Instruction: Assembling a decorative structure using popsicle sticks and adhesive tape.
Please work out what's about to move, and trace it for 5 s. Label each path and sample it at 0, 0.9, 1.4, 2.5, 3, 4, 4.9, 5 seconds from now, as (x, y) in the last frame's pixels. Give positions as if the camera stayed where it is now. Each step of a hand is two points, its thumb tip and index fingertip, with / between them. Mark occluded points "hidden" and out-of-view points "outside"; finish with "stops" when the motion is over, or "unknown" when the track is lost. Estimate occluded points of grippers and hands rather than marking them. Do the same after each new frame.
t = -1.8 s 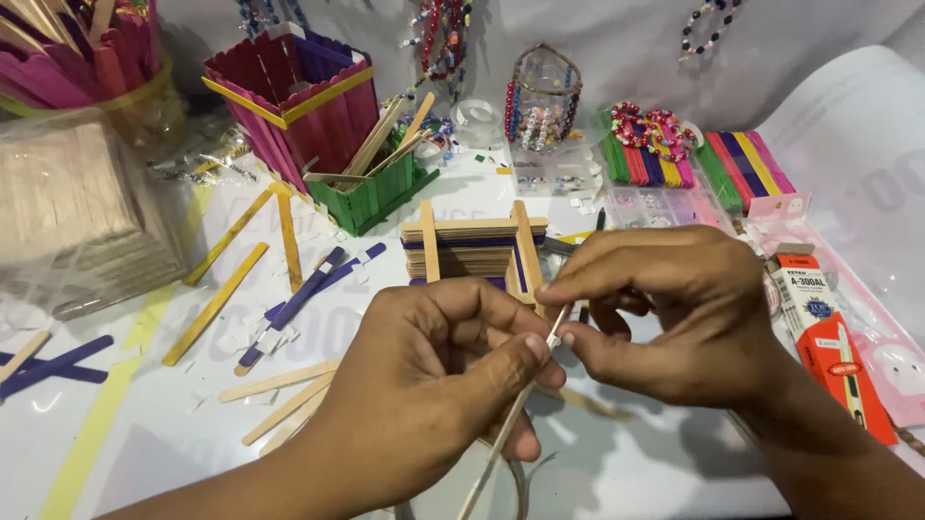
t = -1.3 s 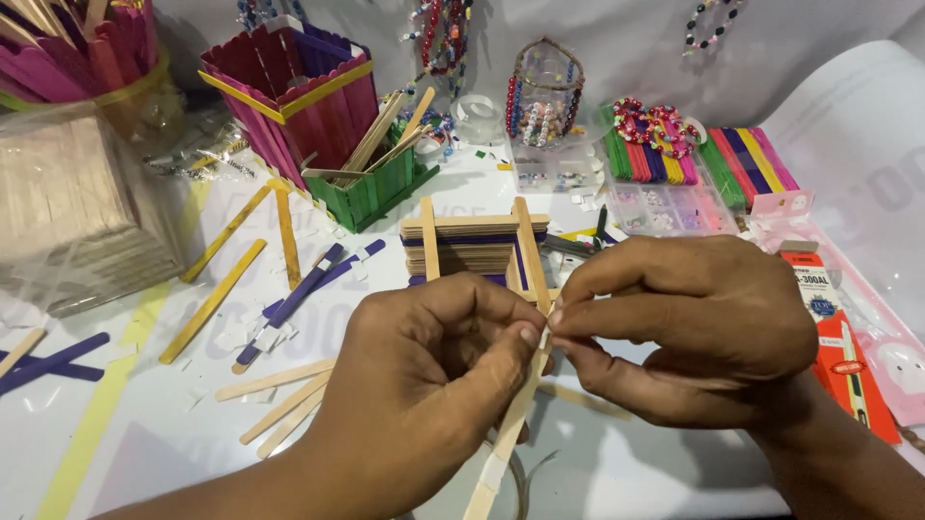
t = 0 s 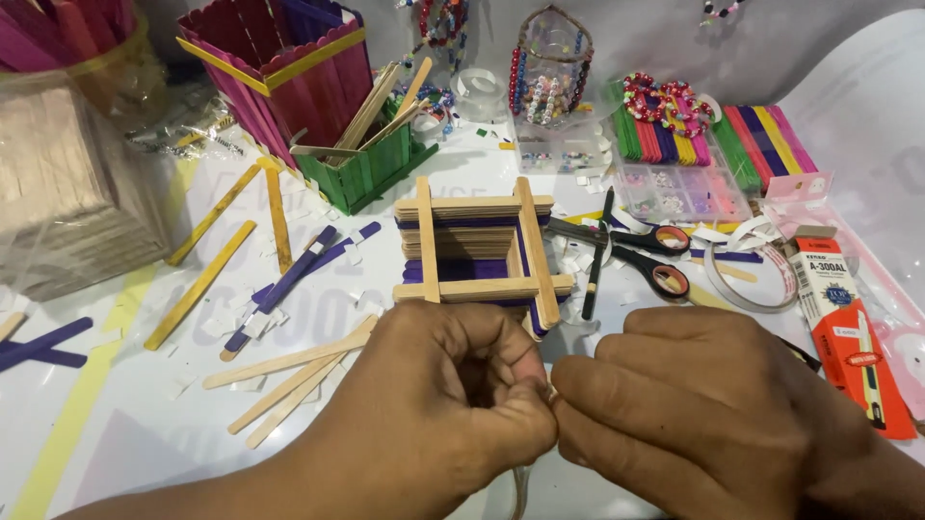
plain wooden popsicle stick with tape: (551, 393) (556, 368) (549, 364) (569, 393) (589, 360) (584, 319) (560, 321) (580, 339)
left hand: (531, 398)/(528, 413) (529, 382)/(530, 361) (529, 362)/(528, 354) (562, 382)/(563, 389) (536, 380)/(481, 415) (554, 355)/(552, 358) (568, 370)/(555, 410) (573, 397)/(551, 442)
right hand: (564, 424)/(554, 403) (568, 406)/(569, 393) (610, 319)/(584, 258) (609, 373)/(601, 360) (680, 300)/(674, 280) (661, 299)/(657, 251) (606, 327)/(577, 275) (600, 315)/(590, 313)

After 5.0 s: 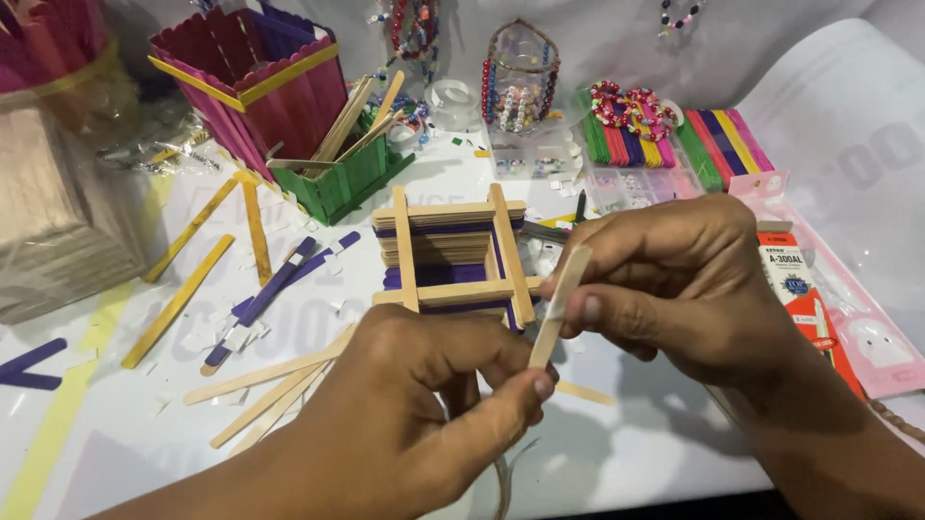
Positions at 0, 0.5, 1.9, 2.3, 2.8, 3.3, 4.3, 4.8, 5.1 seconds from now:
plain wooden popsicle stick with tape: (551, 326) (559, 356) (536, 415) (554, 376) (545, 427) (559, 445) (553, 412) (547, 387) (520, 398)
left hand: (545, 379)/(527, 424) (545, 385)/(534, 391) (562, 396)/(556, 432) (546, 391)/(544, 406) (555, 389)/(565, 405) (567, 437)/(565, 428) (536, 424)/(547, 428) (550, 385)/(545, 372) (538, 359)/(519, 356)
right hand: (568, 303)/(560, 302) (584, 337)/(593, 336) (568, 346)/(550, 335) (560, 355)/(565, 350) (570, 364)/(572, 359) (577, 406)/(568, 386) (558, 410)/(549, 382) (563, 345)/(548, 312) (536, 349)/(531, 294)

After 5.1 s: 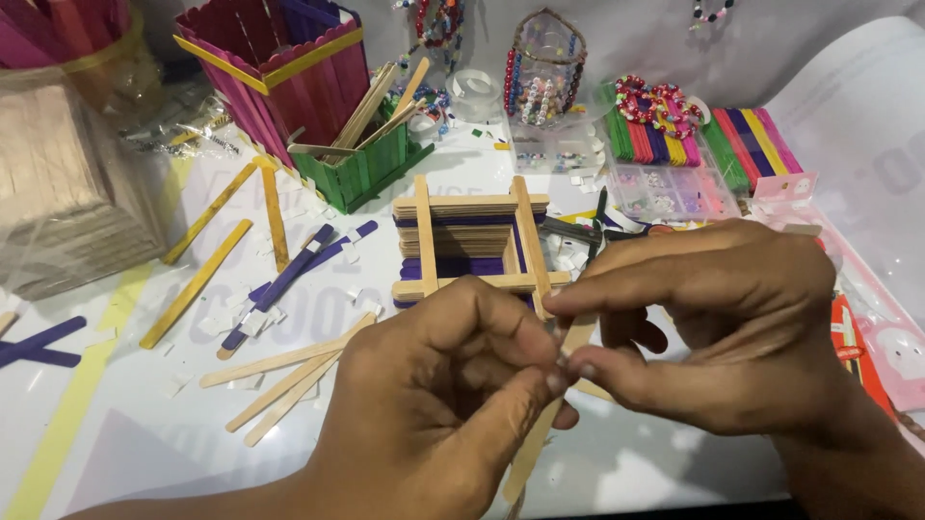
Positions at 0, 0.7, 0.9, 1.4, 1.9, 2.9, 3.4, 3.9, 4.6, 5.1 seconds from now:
plain wooden popsicle stick with tape: (546, 409) (537, 415) (538, 423) (586, 372) (565, 405) (550, 358) (523, 387) (570, 364) (565, 371) (562, 376)
left hand: (566, 369)/(547, 365) (551, 369)/(493, 379) (546, 360)/(509, 387) (578, 379)/(578, 405) (579, 400)/(576, 407) (539, 282)/(534, 289) (554, 335)/(560, 332) (570, 376)/(570, 376) (538, 398)/(557, 397) (546, 387)/(551, 383)
right hand: (562, 357)/(560, 300) (556, 371)/(555, 312) (586, 353)/(569, 322) (590, 366)/(594, 338) (589, 379)/(586, 356) (621, 302)/(621, 283) (592, 345)/(593, 337) (609, 332)/(588, 361) (620, 369)/(579, 385) (575, 377)/(563, 364)

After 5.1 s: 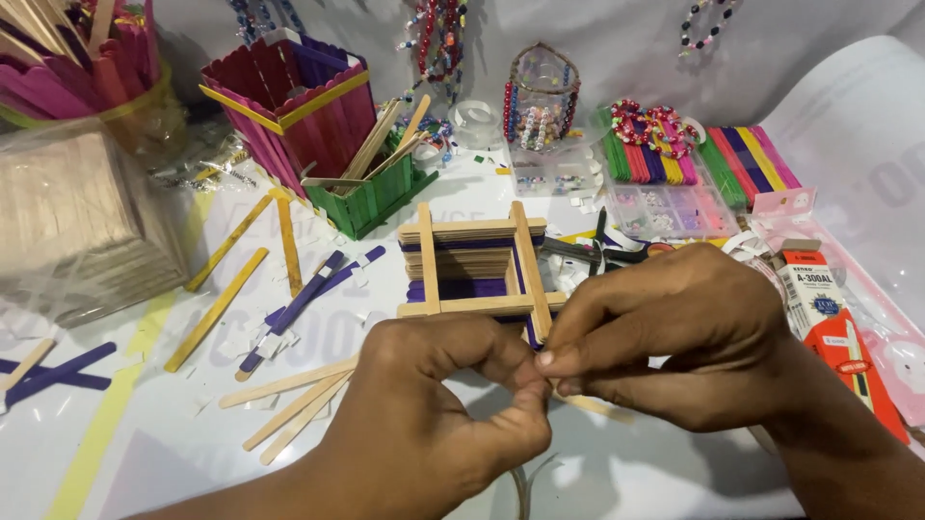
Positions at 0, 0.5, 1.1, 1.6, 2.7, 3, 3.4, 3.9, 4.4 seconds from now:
plain wooden popsicle stick with tape: (549, 387) (548, 399) (538, 395) (548, 386) (541, 383) (540, 383) (543, 370) (521, 389) (539, 396)
left hand: (536, 399)/(540, 394) (546, 396)/(535, 413) (533, 405)/(519, 407) (536, 377)/(530, 379) (510, 391)/(493, 413) (528, 382)/(508, 382) (542, 383)/(540, 366) (512, 399)/(512, 404) (524, 407)/(503, 417)
right hand: (561, 388)/(548, 375) (566, 390)/(553, 385) (551, 399)/(548, 383) (559, 381)/(555, 368) (537, 395)/(550, 377) (546, 395)/(550, 368) (550, 368)/(561, 361) (551, 383)/(557, 377) (557, 394)/(556, 385)

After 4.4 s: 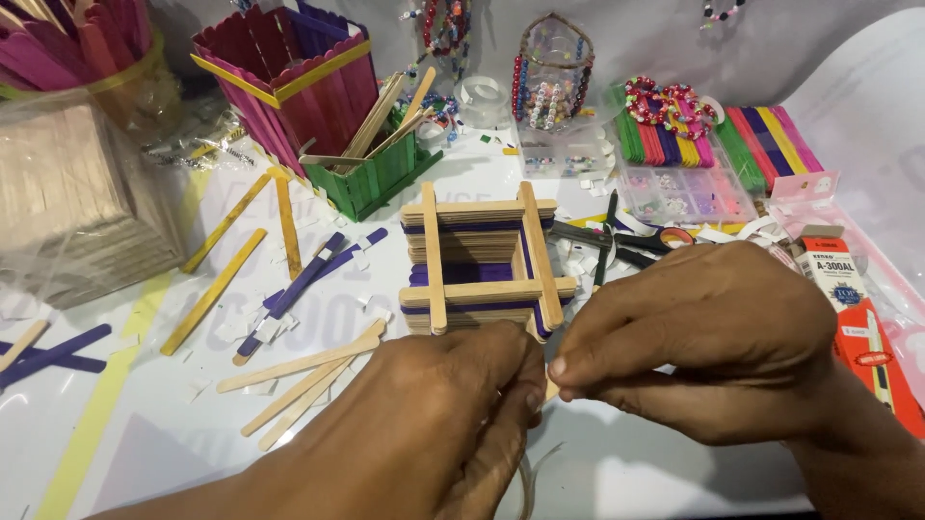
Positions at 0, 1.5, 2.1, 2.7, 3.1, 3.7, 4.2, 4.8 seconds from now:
plain wooden popsicle stick with tape: (548, 390) (555, 271) (502, 271) (498, 281) (492, 285) stops
left hand: (531, 401)/(508, 411) (364, 460)/(379, 456) (402, 312)/(383, 334) (402, 302)/(387, 325) (395, 306)/(389, 324) (393, 306)/(374, 318) (404, 304)/(375, 325) (397, 305)/(393, 314)
right hand: (568, 389)/(567, 380) (660, 250)/(678, 216) (580, 256)/(593, 228) (571, 285)/(559, 277) (568, 289)/(558, 280) (563, 292)/(557, 282) (566, 291)/(554, 278) (602, 263)/(571, 232)

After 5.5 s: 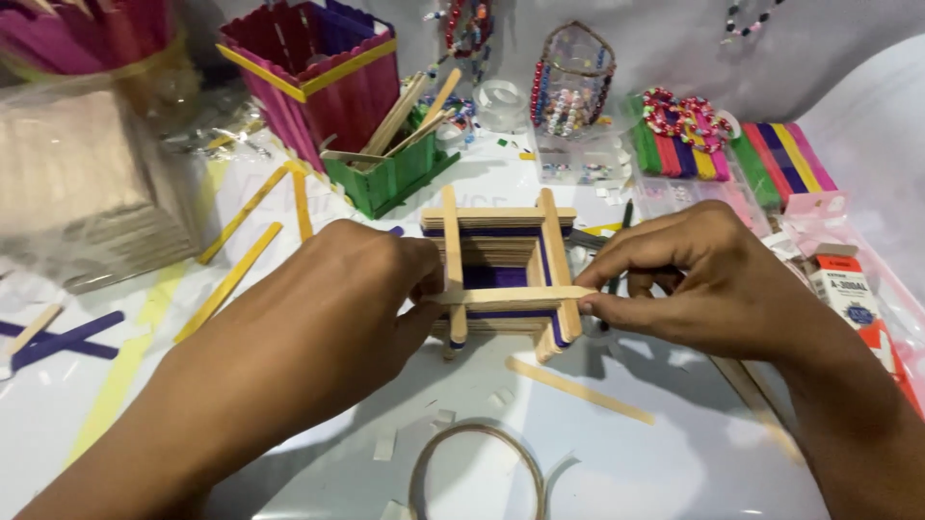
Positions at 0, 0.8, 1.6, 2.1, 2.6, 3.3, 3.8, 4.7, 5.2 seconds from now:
plain wooden popsicle stick with tape: (512, 295) (508, 296) (508, 293) (509, 290) (505, 295) (515, 292) (511, 293) (508, 290) (560, 271)
square tower of plain and purple popsicle sticks: (500, 272) (500, 272) (500, 272) (500, 272) (500, 272) (500, 272) (500, 272) (500, 272) (514, 295)
left hand: (414, 311)/(388, 329) (423, 306)/(381, 330) (422, 307)/(384, 320) (425, 313)/(400, 320) (429, 307)/(393, 330) (527, 346)/(511, 277) (546, 365)/(528, 290) (501, 369)/(431, 228) (409, 246)/(375, 277)
right hand: (583, 310)/(576, 296) (593, 314)/(579, 292) (584, 305)/(580, 290) (599, 297)/(589, 252) (582, 320)/(566, 308) (588, 297)/(579, 292) (591, 297)/(594, 305) (612, 290)/(590, 274) (603, 300)/(587, 295)

